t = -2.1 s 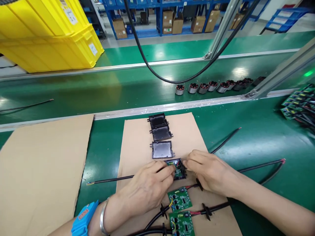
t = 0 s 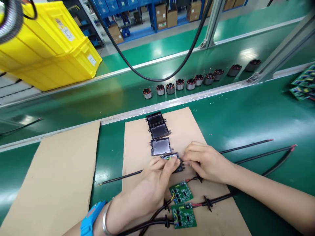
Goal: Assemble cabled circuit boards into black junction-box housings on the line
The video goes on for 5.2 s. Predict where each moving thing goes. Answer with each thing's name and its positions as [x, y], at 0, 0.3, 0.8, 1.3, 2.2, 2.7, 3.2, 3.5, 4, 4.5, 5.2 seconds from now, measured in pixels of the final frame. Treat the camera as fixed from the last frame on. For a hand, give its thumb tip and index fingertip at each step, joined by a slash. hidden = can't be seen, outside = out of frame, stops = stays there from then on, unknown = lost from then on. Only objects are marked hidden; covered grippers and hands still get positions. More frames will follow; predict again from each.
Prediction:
green circuit board with cables: [173, 163] [170, 167] [168, 178] [107, 88] [105, 96] [81, 106] stops
black junction-box housing: [174, 164] [170, 168] [168, 178] [107, 88] [105, 96] [81, 106] stops
green circuit board with cables: [181, 192] [181, 192] [181, 192] [181, 192] [181, 192] [181, 192] [180, 192] [173, 185] [165, 166] stops
black junction-box housing: [161, 147] [161, 147] [161, 147] [161, 147] [161, 147] [159, 148] [167, 173] [167, 173] [164, 171] [165, 169] [166, 170]
black junction-box housing: [159, 132] [159, 132] [159, 132] [159, 132] [159, 132] [157, 134] [159, 151] stops
brown cardboard sheet: [54, 180] [54, 180] [54, 180] [54, 180] outside [32, 195] stops
left hand: [166, 178]/[181, 160] [155, 177]/[158, 157] [162, 184]/[164, 159] [113, 96]/[110, 87] [62, 190]/[55, 175] [154, 168]/[148, 138] [172, 211]/[167, 185] [168, 193]/[168, 195] [161, 179]/[159, 162] [161, 179]/[161, 161] [150, 173]/[155, 176]
right hand: [187, 160]/[183, 165] [189, 163]/[184, 161] [193, 164]/[188, 164] [176, 74]/[174, 74] [158, 77]/[161, 76] [163, 157]/[159, 140] [189, 188]/[192, 191] [187, 182]/[180, 180] [173, 171]/[169, 169] [173, 165]/[169, 165] [174, 162]/[170, 166]

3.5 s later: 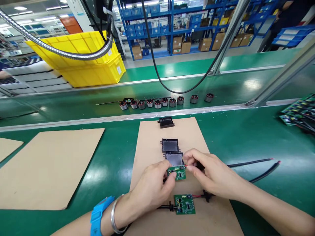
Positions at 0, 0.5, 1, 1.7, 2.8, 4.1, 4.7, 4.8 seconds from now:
green circuit board with cables: [177, 173] [171, 160] [171, 163] [171, 161] [172, 163] [179, 161] stops
left hand: [174, 174]/[174, 177] [168, 166]/[168, 153] [167, 169]/[168, 155] [159, 161]/[163, 165] [159, 161]/[160, 163] [174, 173]/[181, 166] [171, 171]/[178, 167] [170, 171]/[178, 168]
right hand: [190, 167]/[185, 165] [179, 161]/[175, 160] [178, 159]/[175, 159] [179, 157]/[175, 160] [177, 157]/[174, 159] [183, 170]/[177, 154] [196, 156]/[190, 157] [193, 156]/[187, 160]

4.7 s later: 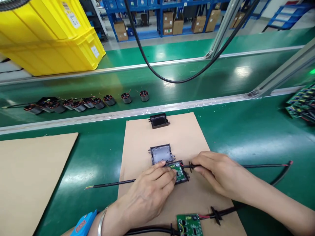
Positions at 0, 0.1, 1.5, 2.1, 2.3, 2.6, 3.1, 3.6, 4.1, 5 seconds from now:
green circuit board with cables: [177, 172] [177, 173] [176, 173] [179, 172] [181, 176] [182, 174] [184, 185] [166, 121] [121, 109] [121, 109]
black junction-box housing: [178, 173] [177, 173] [177, 174] [180, 172] [182, 176] [183, 175] [184, 185] [166, 121] [121, 109] [121, 109]
green circuit board with cables: [190, 226] [190, 226] [190, 226] [190, 226] [190, 226] [190, 226] [190, 226] [190, 226] [190, 226] [175, 212]
black junction-box housing: [161, 155] [161, 155] [161, 155] [161, 155] [161, 155] [161, 155] [161, 155] [161, 155] [161, 155] [166, 187]
black junction-box housing: [159, 121] [159, 121] [159, 121] [159, 121] [159, 121] [159, 121] [159, 121] [160, 122] [161, 123] [166, 160]
left hand: [168, 188]/[177, 181] [167, 188]/[177, 181] [169, 193]/[178, 182] [173, 195]/[179, 182] [171, 194]/[181, 181] [175, 194]/[185, 180] [142, 185]/[149, 176] [126, 123]/[126, 126] [161, 138]/[159, 130] [170, 209]/[176, 206]
right hand: [199, 167]/[192, 168] [196, 168]/[188, 173] [193, 171]/[189, 172] [192, 174]/[188, 174] [195, 170]/[186, 170] [197, 168]/[188, 172] [206, 167]/[198, 164] [204, 113]/[197, 113] [183, 129]/[177, 127] [185, 209]/[170, 201]

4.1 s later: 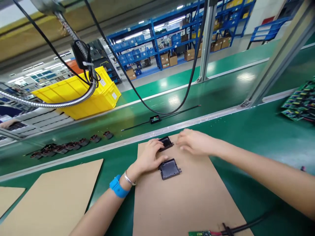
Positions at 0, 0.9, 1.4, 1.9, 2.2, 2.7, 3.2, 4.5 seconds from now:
green circuit board with cables: [199, 233] [186, 227] [179, 224] [183, 220] [183, 220] [185, 221] [183, 227] [191, 214]
black junction-box housing: [170, 170] [176, 202] [181, 227] [185, 222] [184, 221] [184, 221] [183, 227] [193, 216]
black junction-box housing: [165, 143] [173, 177] stops
left hand: [166, 156]/[164, 149] [178, 221]/[183, 218] outside/[176, 210] outside/[176, 210] [170, 225]/[171, 234] [163, 225]/[176, 216] [164, 224]/[174, 222] outside/[196, 226]
right hand: [184, 146]/[179, 145] [191, 220]/[177, 212] [195, 229]/[185, 227] [196, 218]/[188, 220] [198, 217]/[187, 222] [193, 212]/[186, 219] [175, 216]/[176, 208] [214, 209]/[208, 203]

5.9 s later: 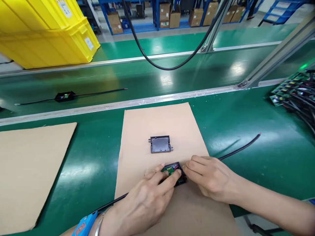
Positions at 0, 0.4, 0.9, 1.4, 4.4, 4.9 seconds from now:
green circuit board with cables: [173, 172] [174, 173] [178, 173] [178, 179] [95, 91] [95, 91]
black junction-box housing: [175, 174] [176, 174] [180, 175] [178, 179] [95, 91] [95, 91]
black junction-box housing: hidden hidden hidden hidden outside [147, 143]
left hand: [164, 193]/[177, 181] [168, 195]/[178, 182] [168, 200]/[182, 179] [149, 188]/[159, 166] unknown
right hand: [195, 173]/[189, 179] [191, 172]/[189, 180] [194, 172]/[186, 175] [197, 172]/[188, 168] unknown

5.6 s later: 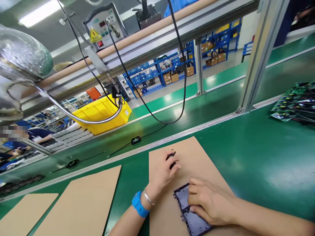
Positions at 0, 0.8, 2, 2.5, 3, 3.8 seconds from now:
black junction-box housing: [184, 196] [185, 197] hidden [197, 209] [197, 209] hidden
black junction-box housing: [172, 163] [179, 179] [179, 179] [179, 179] [179, 179] hidden
black junction-box housing: [171, 155] [171, 164] [179, 169] stops
strip of cabled circuit boards: hidden hidden outside [219, 147] [187, 114] [200, 188]
left hand: [181, 166]/[179, 164] [171, 163]/[172, 166] unknown
right hand: [192, 210]/[197, 212] [194, 212]/[198, 212] outside outside [237, 134]/[233, 139] [258, 175]/[248, 172]

